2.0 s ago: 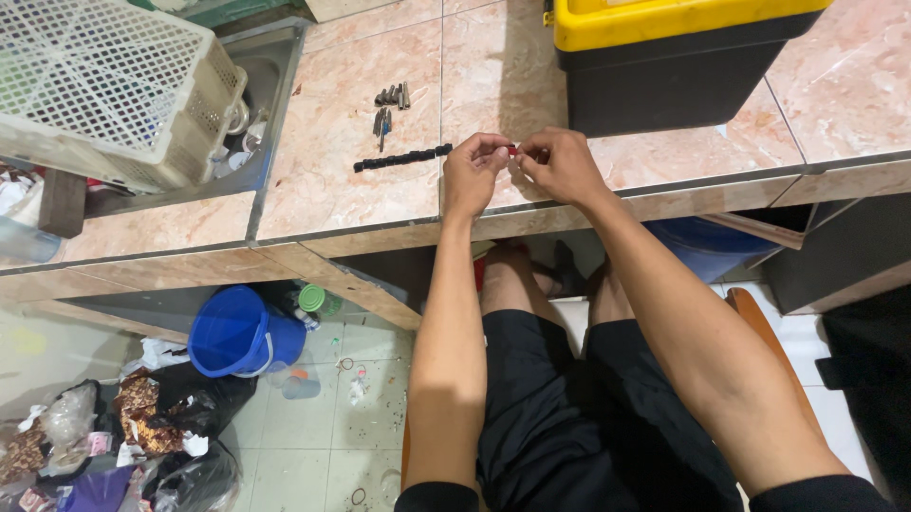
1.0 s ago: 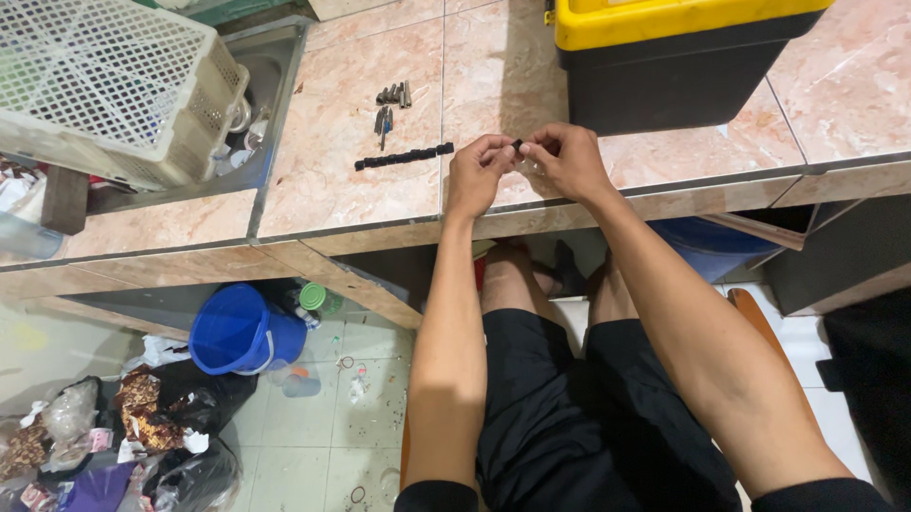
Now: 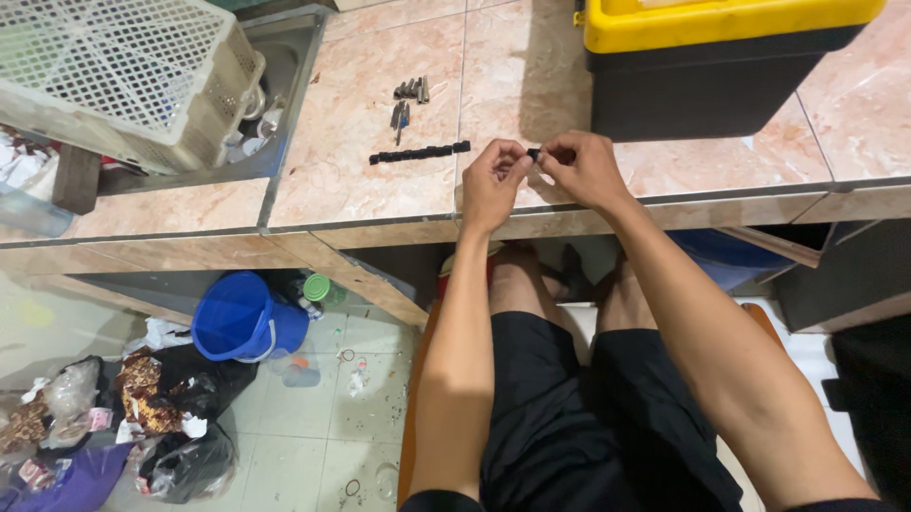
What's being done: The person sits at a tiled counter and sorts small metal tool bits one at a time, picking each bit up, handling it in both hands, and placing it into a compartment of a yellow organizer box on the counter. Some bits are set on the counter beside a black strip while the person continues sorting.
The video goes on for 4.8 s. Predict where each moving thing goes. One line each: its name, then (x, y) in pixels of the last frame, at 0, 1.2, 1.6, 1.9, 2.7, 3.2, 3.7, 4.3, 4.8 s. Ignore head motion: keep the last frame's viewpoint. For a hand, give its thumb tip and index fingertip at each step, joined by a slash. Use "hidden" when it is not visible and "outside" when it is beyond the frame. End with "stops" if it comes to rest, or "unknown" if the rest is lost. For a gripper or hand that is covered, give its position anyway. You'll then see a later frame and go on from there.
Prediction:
small red and black cap: (534, 154) (472, 133) (467, 137) (463, 139) (478, 140) stops
left hand: (531, 159)/(524, 153) (426, 147)/(428, 135) (430, 149)/(430, 135) (434, 151)/(434, 138) (423, 137)/(420, 132) outside outside outside outside
right hand: (541, 156)/(547, 151) (473, 135)/(473, 126) (473, 139)/(469, 132) (471, 140)/(468, 133) (521, 128)/(512, 117) outside outside outside outside

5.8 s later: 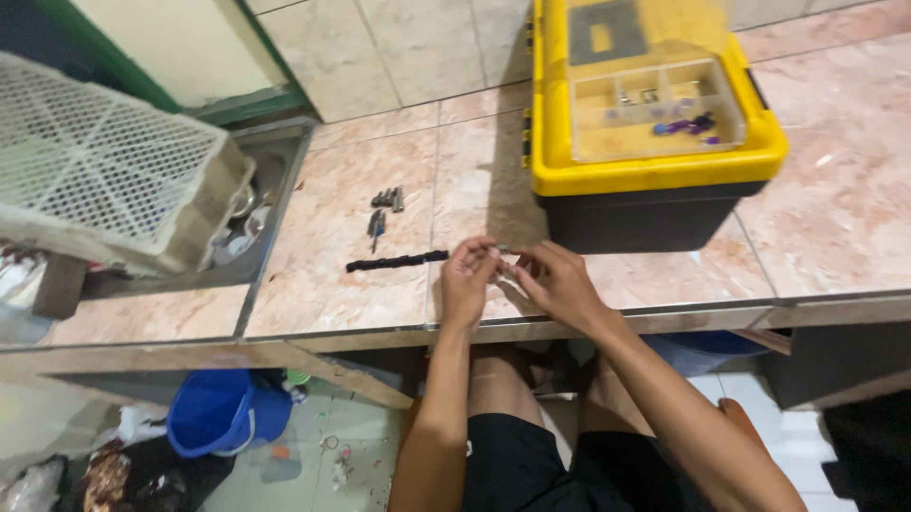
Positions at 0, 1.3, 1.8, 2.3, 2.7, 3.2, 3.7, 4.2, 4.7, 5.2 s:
small metal tool bit: (504, 249) (512, 263) (511, 263) (512, 266) (514, 267) (514, 266) (517, 266) (516, 267) (513, 260) (504, 258)
left hand: (496, 248)/(494, 238) (504, 264)/(505, 261) (508, 269)/(505, 258) (506, 263)/(507, 261) (507, 267)/(505, 259) (510, 266)/(508, 258) (514, 270)/(512, 262) (506, 264)/(509, 264) (509, 269)/(509, 259) (503, 267)/(499, 256)

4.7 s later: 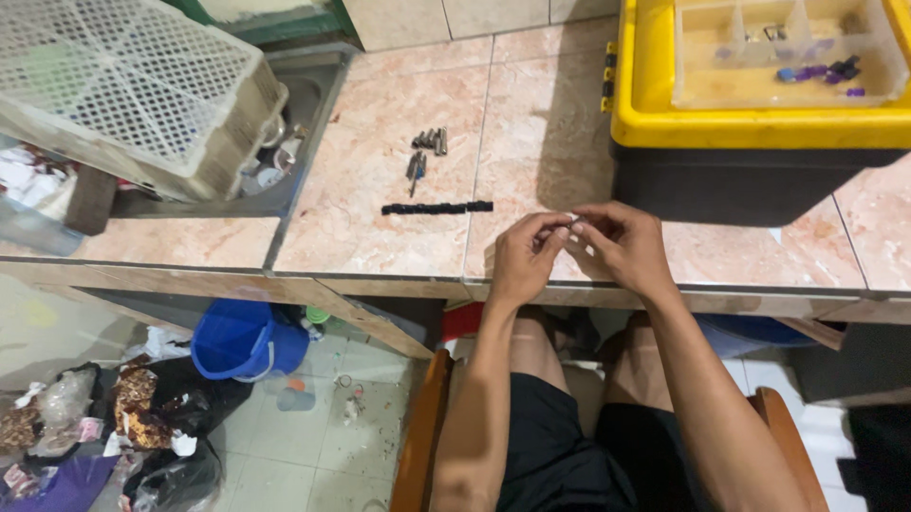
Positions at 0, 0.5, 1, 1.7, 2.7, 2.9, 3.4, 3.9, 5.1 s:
small metal tool bit: (569, 220) (561, 217) (461, 175) (425, 160) stops
small red and black cap: (848, 64) (848, 64) (848, 64) (848, 64) (848, 64) (848, 64) (848, 64) (848, 64) (857, 31)
left hand: (566, 230)/(567, 219) (558, 228)/(555, 215) (459, 184)/(455, 178) (414, 156)/(416, 158) (430, 140)/(427, 137) (494, 156)/(493, 152) (554, 187)/(550, 184) (658, 96)/(657, 87) (856, 33)/outside
right hand: (577, 229)/(577, 214) (569, 237)/(569, 210) (482, 193)/(464, 163) (434, 172)/(427, 161) (461, 167)/(450, 152) (511, 185)/(505, 167) (588, 218)/(581, 208) (887, 90)/(885, 80) (872, 32)/(891, 11)

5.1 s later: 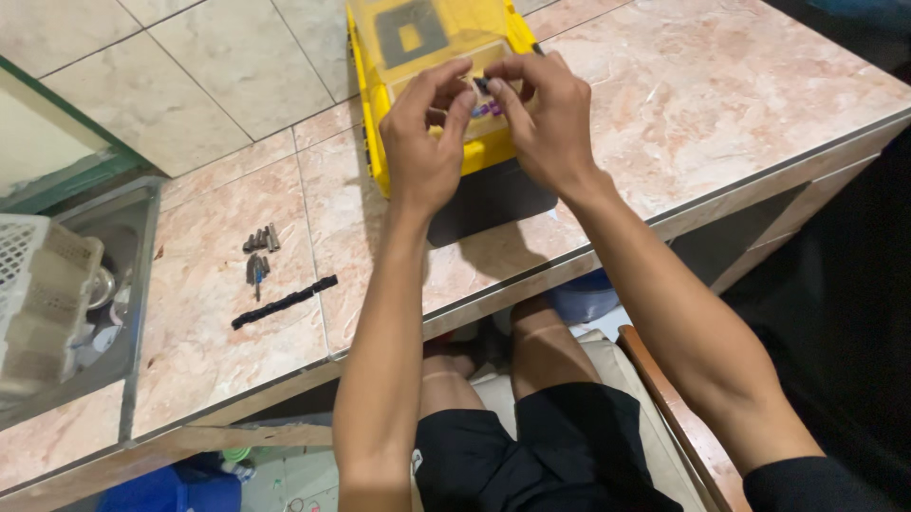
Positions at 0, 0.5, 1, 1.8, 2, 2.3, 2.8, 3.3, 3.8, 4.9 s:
small red and black cap: (483, 85) (370, 275) (361, 278) (360, 281) (362, 285) (363, 283) (368, 287) (366, 286) (366, 288) (375, 288)
left hand: (475, 92)/(469, 61) (364, 280)/(358, 273) (356, 283)/(355, 278) (358, 286)/(358, 274) (358, 287)/(362, 276) (360, 289)/(364, 276) (366, 293)/(365, 279) (363, 290)/(364, 277) (367, 292)/(367, 281) (369, 292)/(369, 284)
right hand: (494, 83)/(495, 67) (376, 278)/(369, 270) (365, 285)/(363, 280) (365, 286)/(369, 291) (370, 288)/(374, 294) (371, 285)/(379, 292) (376, 290)/(385, 288) stops

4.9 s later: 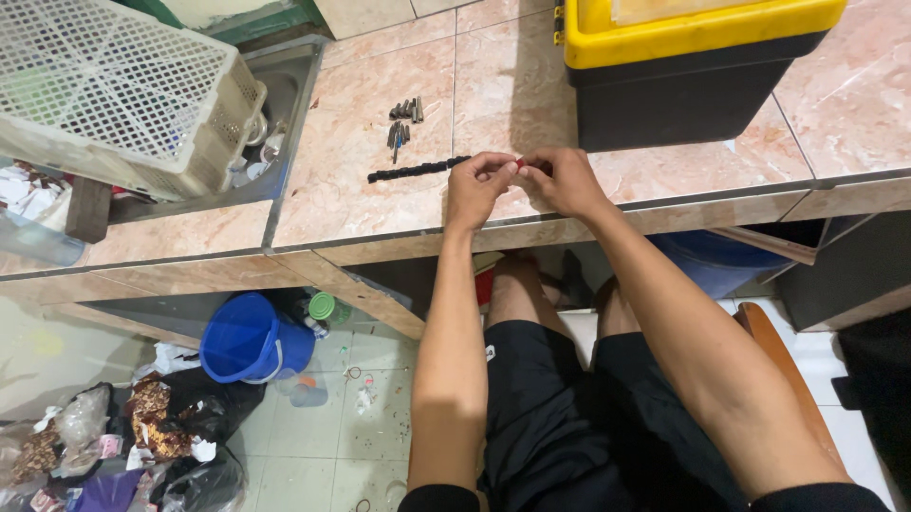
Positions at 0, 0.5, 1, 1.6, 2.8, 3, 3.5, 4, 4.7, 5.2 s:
small red and black cap: (520, 164) (519, 167) (516, 167) (510, 164) (469, 144) stops
left hand: (513, 166)/(514, 160) (517, 179)/(517, 164) (509, 169)/(513, 158) (503, 164)/(509, 158) (426, 167)/(421, 157) (427, 167)/(422, 159) (431, 168)/(425, 162) stops
right hand: (523, 171)/(525, 165) (524, 175)/(524, 165) (514, 178)/(525, 169) (515, 168)/(517, 158) (473, 151)/(474, 144) (471, 150)/(478, 142) (473, 153)/(474, 146) (474, 158)/(481, 146) (472, 154)/(469, 146) (468, 155)/(467, 147)

